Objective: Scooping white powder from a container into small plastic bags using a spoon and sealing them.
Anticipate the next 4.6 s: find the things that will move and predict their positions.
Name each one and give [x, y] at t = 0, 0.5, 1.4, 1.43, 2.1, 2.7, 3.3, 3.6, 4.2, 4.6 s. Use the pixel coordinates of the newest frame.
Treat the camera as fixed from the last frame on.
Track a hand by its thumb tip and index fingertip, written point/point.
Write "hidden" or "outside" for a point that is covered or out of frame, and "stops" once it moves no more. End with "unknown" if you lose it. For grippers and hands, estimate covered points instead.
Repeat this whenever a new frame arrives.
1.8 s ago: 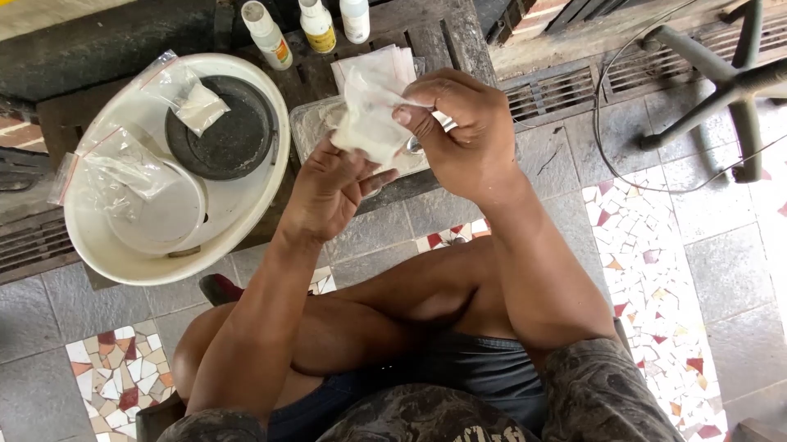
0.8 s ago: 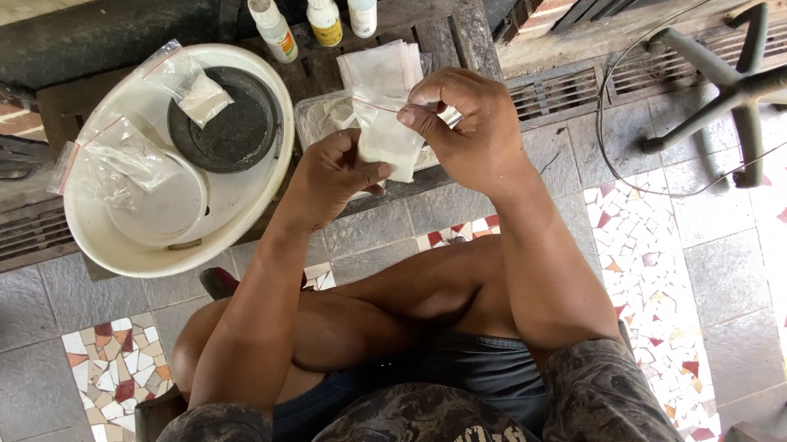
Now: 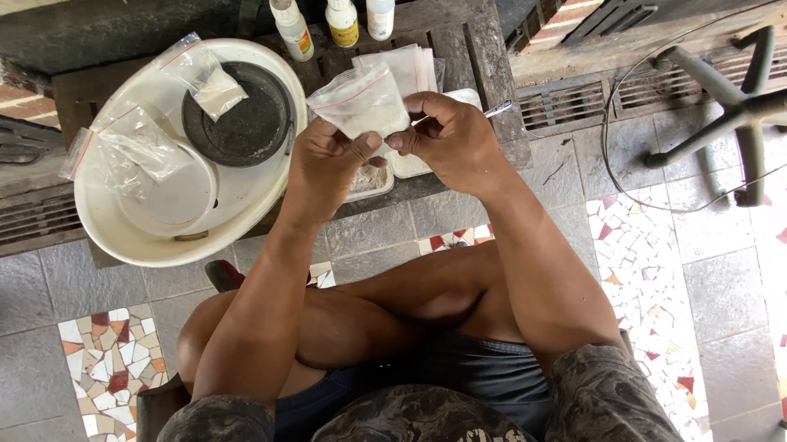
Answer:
small zip bag with white powder: [363, 104] [374, 92] [373, 78] [374, 78] [377, 105] [373, 116] [374, 127] [373, 129] [372, 134] [364, 124]
left hand: [376, 134]/[373, 120] [379, 143]/[367, 123] [351, 124]/[362, 117] [352, 125]/[362, 117] [350, 125]/[356, 131] [326, 111]/[358, 105] [320, 105]/[348, 109] [318, 107]/[347, 117] [317, 105]/[350, 117] [303, 102]/[340, 108]
right hand: [392, 141]/[396, 118] [394, 139]/[400, 122] [373, 130]/[382, 117] [373, 132]/[383, 117] [411, 105]/[426, 99] [411, 114]/[411, 99] [414, 130]/[409, 119] [418, 132]/[414, 117] [418, 147]/[411, 131] [494, 93]/[513, 60]

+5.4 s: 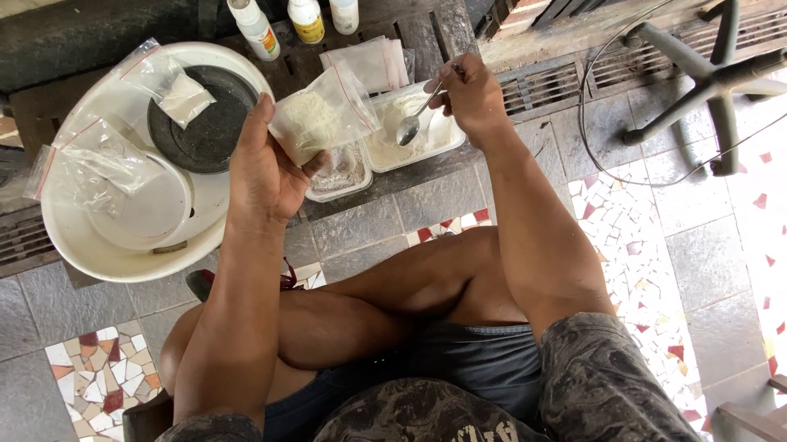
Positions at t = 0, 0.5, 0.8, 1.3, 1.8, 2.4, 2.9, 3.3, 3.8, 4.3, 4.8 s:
metal spoon: [425, 106] [426, 88] [458, 75] [456, 80] hidden hidden [410, 87] [398, 92] [426, 88] [443, 84] [446, 90]
right hand: [447, 68]/[443, 75] [447, 60]/[438, 61] [485, 54]/[472, 60] [466, 58]/[456, 54] [456, 72]/[439, 83] [447, 63]/[438, 53] [423, 86]/[412, 75] [408, 91]/[402, 86] [446, 73]/[428, 67] [449, 77]/[442, 71] [452, 79]/[444, 73]

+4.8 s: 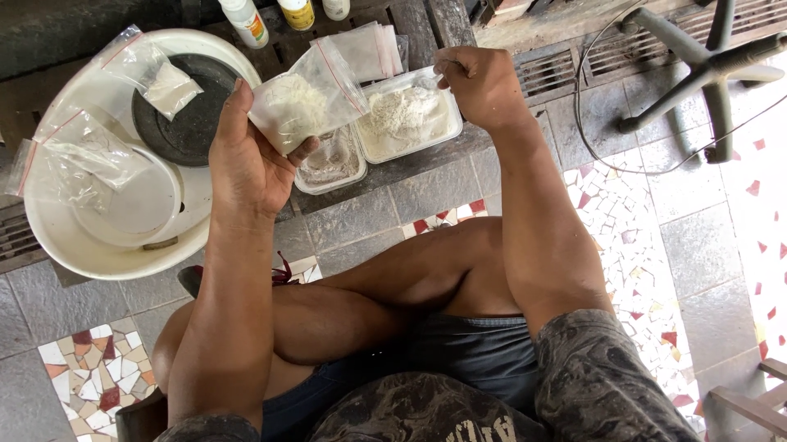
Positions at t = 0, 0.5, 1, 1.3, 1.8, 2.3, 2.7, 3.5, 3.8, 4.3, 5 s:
small zip bag with white powder: [307, 99] [306, 98] [308, 88] [310, 93] [329, 110] [333, 112] [335, 114] [337, 113] [340, 120] [325, 110] [314, 106]
metal spoon: [440, 81] [440, 87] [447, 80] [462, 75] [482, 42] [455, 58] [460, 57] [410, 68] [413, 64] [449, 30] [425, 89]
left hand: [236, 92]/[273, 85] [236, 90]/[276, 86] [233, 92]/[282, 83] [238, 93]/[284, 88] [269, 97]/[308, 96] [273, 97]/[312, 100] [278, 98]/[312, 96] [282, 100]/[314, 95] [276, 98]/[326, 94] [258, 100]/[305, 95] [251, 104]/[291, 93]
right hand: [447, 69]/[438, 62] [451, 66]/[442, 58] [462, 54]/[452, 49] [485, 41]/[479, 29] outside outside outside [469, 14]/[453, 22] [478, 15]/[460, 23] outside [449, 58]/[441, 63]

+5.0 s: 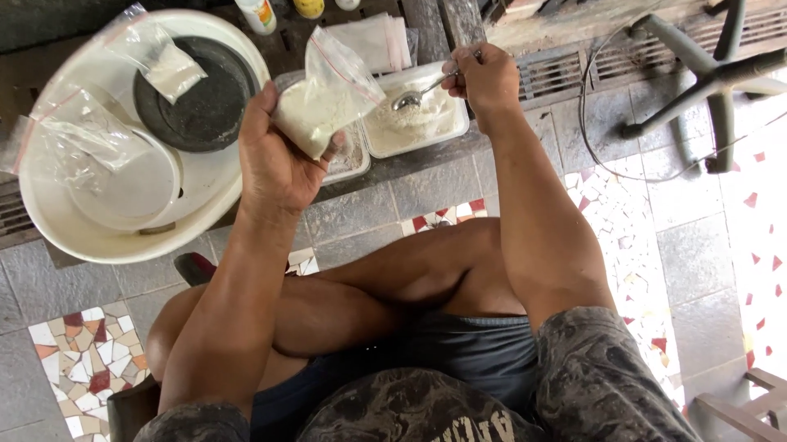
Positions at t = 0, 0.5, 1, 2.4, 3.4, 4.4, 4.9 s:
small zip bag with white powder: [326, 96] [337, 105] [339, 110] [345, 118] [358, 123] [335, 104] [320, 94]
metal spoon: [435, 85] [458, 69] [473, 43] [461, 54] [428, 74] [455, 55] [425, 91]
left hand: [263, 90]/[303, 82] [272, 94]/[317, 87] [286, 94]/[322, 88] [289, 92]/[331, 94] [300, 93]/[349, 97] [270, 89]/[321, 82] [246, 85]/[304, 80]
right hand: [462, 54]/[453, 58] [496, 28]/[488, 31] outside outside/[521, 5] [488, 12]/[472, 32] [539, 4]/[508, 10] [448, 55]/[440, 62]

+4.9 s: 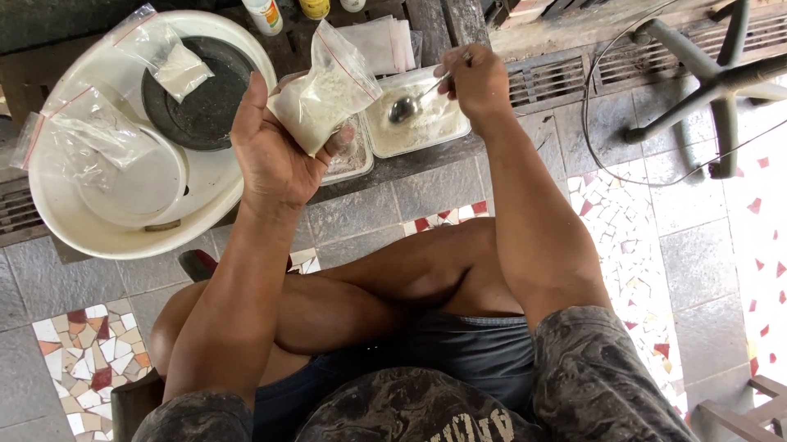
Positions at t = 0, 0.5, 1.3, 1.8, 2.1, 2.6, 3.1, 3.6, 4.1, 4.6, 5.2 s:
small zip bag with white powder: [323, 91] [328, 91] [330, 92] [341, 104] [345, 107] [347, 112] [350, 116] [359, 115] [359, 110] [357, 110] [348, 106]
metal spoon: [428, 91] [446, 87] [457, 81] [484, 42] [473, 46] [469, 50] [460, 57] [434, 68] [422, 67] [430, 61] [446, 61]
left hand: [251, 81]/[308, 77] [252, 81]/[310, 76] [254, 81]/[315, 77] [274, 81]/[331, 83] [278, 84]/[334, 86] [282, 86]/[337, 86] [286, 84]/[337, 86] [291, 88]/[347, 82] [312, 95]/[346, 87] [319, 100]/[345, 92] [308, 92]/[349, 90]
right hand: [451, 55]/[442, 62] [472, 53]/[463, 59] [489, 45]/[479, 48] outside outside outside outside/[514, 2] [491, 14]/[484, 20] [493, 12]/[478, 29] [502, 8]/[484, 24] [519, 7]/[500, 17]

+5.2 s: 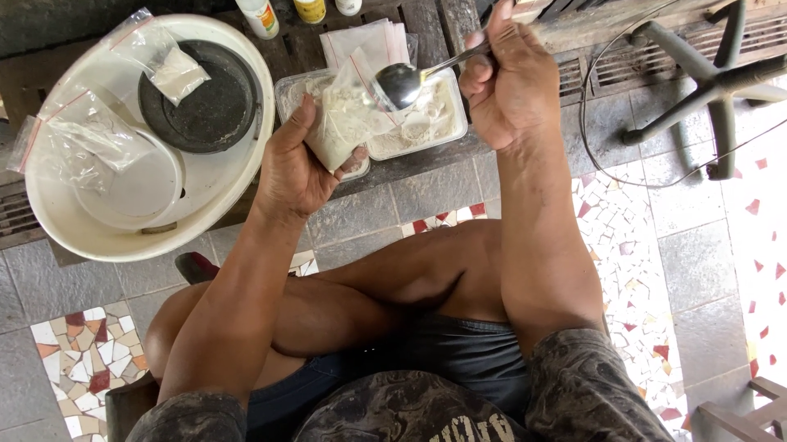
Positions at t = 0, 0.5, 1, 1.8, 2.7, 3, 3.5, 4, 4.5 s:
small zip bag with white powder: [344, 112] [324, 97] [326, 97] [329, 96] [337, 107] [334, 100] [334, 99] [336, 101] [334, 107]
metal spoon: [441, 66] [442, 87] [418, 86] [438, 78] [468, 47] [451, 79] [453, 77] [452, 80] [472, 50]
left hand: [304, 98]/[346, 95] [266, 87]/[318, 80] [265, 92]/[316, 81] [262, 89]/[321, 80] [278, 93]/[326, 91] [269, 89]/[325, 85] stops
right hand: [514, 12]/[495, 22] [488, 33]/[478, 39] [437, 63]/[431, 64] [466, 46]/[458, 41] [533, 2]/outside [481, 43]/[474, 47] [480, 45]/[474, 50] [482, 47]/[477, 51] [527, 13]/[519, 8]

